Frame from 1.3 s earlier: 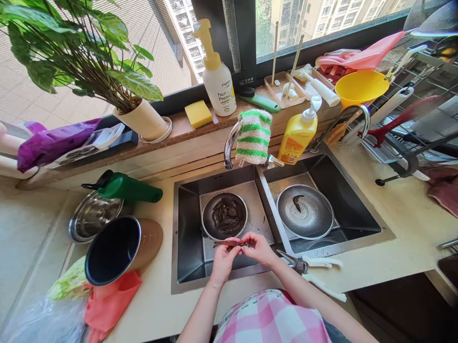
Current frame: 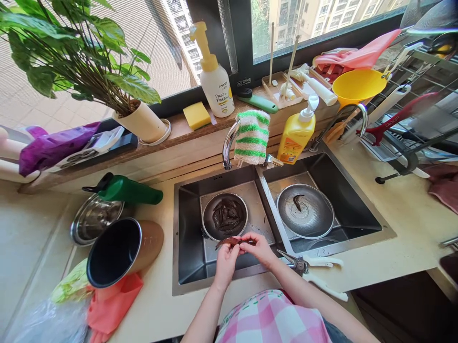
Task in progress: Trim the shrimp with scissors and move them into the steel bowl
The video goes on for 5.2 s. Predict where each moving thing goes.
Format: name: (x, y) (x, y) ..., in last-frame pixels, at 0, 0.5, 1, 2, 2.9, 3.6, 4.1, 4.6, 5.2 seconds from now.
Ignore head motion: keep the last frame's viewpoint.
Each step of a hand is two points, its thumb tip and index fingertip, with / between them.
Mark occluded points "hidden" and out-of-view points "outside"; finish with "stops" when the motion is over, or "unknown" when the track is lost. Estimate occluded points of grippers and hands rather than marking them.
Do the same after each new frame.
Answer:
dark raw shrimp: (232, 241) (232, 239) (232, 242) (234, 238) (234, 237) (233, 236) (232, 234) (227, 233) (223, 236)
left hand: (239, 243)/(239, 238) (239, 242)/(240, 238) (241, 242)/(241, 239) (239, 241)/(241, 239) (241, 240)/(242, 239) (241, 240)/(242, 243) (239, 240)/(241, 243) (233, 236)/(236, 238) (231, 239)/(230, 234)

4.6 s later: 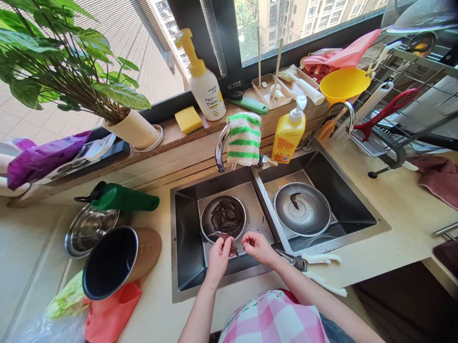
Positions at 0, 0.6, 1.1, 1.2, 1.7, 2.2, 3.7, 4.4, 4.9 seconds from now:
dark raw shrimp: (225, 236) (220, 239) (229, 241) (230, 241) (225, 241) (221, 238) (233, 228) (235, 230) (238, 232)
left hand: (231, 239)/(234, 240) (228, 242)/(227, 237) (237, 244)/(238, 241) (237, 244)/(238, 241) (233, 243)/(233, 239) (227, 241)/(224, 236) (234, 231)/(234, 227) (234, 233)/(234, 229) (240, 236)/(241, 231)
right hand: (245, 246)/(244, 247) (245, 245)/(242, 238) (240, 246)/(241, 240) (241, 246)/(241, 239) (247, 238)/(244, 234) (256, 237)/(252, 232) (240, 230)/(233, 225) (241, 234)/(234, 229) (244, 233)/(238, 226)

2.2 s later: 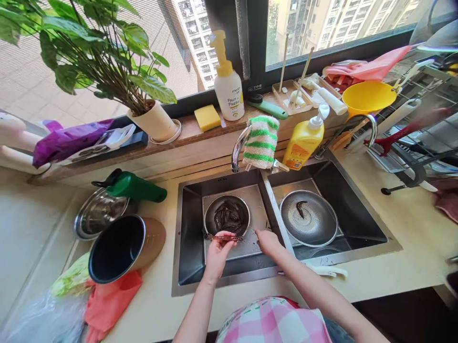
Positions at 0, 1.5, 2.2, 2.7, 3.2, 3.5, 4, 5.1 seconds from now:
dark raw shrimp: (225, 238) (238, 229) (240, 232) (242, 234) (243, 234) (243, 234) (242, 235) (294, 209)
left hand: (233, 241)/(230, 236) (240, 232)/(241, 228) (240, 234)/(241, 231) (246, 238)/(247, 233) (245, 236)/(245, 230) (248, 238)/(248, 233) (250, 238)/(248, 234) (255, 227)/(254, 221)
right hand: (260, 241)/(256, 236) (246, 232)/(240, 226) (247, 236)/(241, 230) (250, 236)/(245, 227) (256, 232)/(255, 224) (254, 238)/(250, 228) (255, 237)/(249, 232) (262, 240)/(260, 243)

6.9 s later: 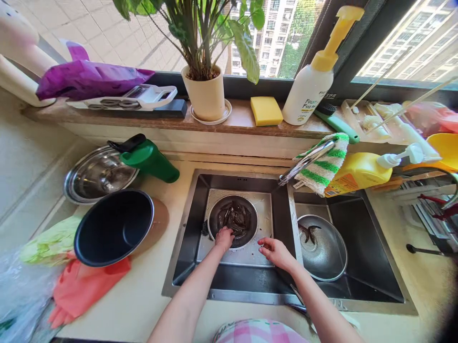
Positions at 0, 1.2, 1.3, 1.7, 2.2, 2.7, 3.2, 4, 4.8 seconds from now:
dark raw shrimp: (228, 225) (239, 250) (240, 250) (236, 245) (231, 243) (237, 244) (237, 245) (242, 245) (257, 251)
white-handled kitchen scissors: (305, 312) (305, 312) (311, 310) (322, 302) (258, 265) (261, 266) (262, 269) (267, 273) (284, 284)
left hand: (236, 236)/(235, 235) (237, 245)/(240, 238) (238, 246)/(241, 239) (237, 245)/(237, 240) (241, 247)/(236, 240) (246, 249)/(243, 242) (246, 252)/(244, 245) (252, 252)/(249, 246) (271, 259)/(267, 254)
right hand: (261, 249)/(258, 245) (327, 339)/(326, 303) (327, 336)/(323, 303) (329, 319)/(322, 281) (266, 289)/(259, 271) (267, 286)/(262, 265) (268, 287)/(265, 273) (269, 290)/(267, 277) (284, 300)/(281, 289)

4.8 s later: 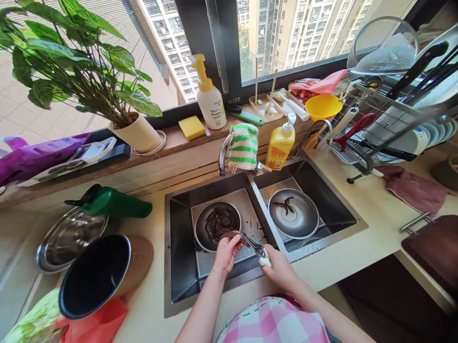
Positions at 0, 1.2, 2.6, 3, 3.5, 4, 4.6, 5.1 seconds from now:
dark raw shrimp: (229, 235) (234, 249) (242, 248) stops
white-handled kitchen scissors: (259, 251) (293, 256) stops
left hand: (240, 235)/(240, 234) (233, 253)/(238, 244) (241, 251)/(243, 250) (241, 251)/(243, 253) (240, 248)/(243, 246) (242, 251)/(244, 241) stops
right hand: (267, 265)/(263, 257) (246, 252)/(243, 245) (243, 252)/(240, 248) (243, 252)/(240, 251) (242, 249)/(240, 248) (241, 252)/(239, 247) (241, 246)/(243, 258) (244, 241)/(242, 246)

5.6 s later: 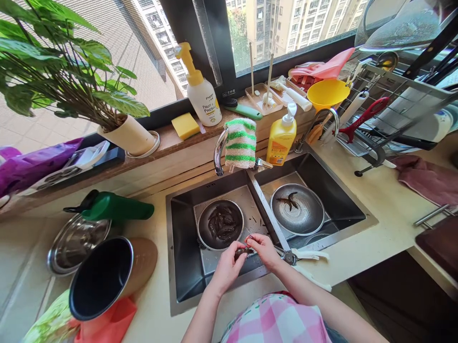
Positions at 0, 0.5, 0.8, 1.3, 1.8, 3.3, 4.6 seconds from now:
left hand: (246, 255)/(247, 250) (241, 251)/(244, 249) (243, 251)/(246, 250) (242, 252)/(244, 250) (239, 253)/(243, 248) (239, 248)/(240, 247) (243, 252)/(242, 249)
right hand: (246, 240)/(246, 245) (246, 252)/(243, 250) (248, 250)/(246, 253) (251, 251)/(248, 253) (254, 249)/(250, 249) (246, 251)/(242, 242) (246, 249)/(244, 249)

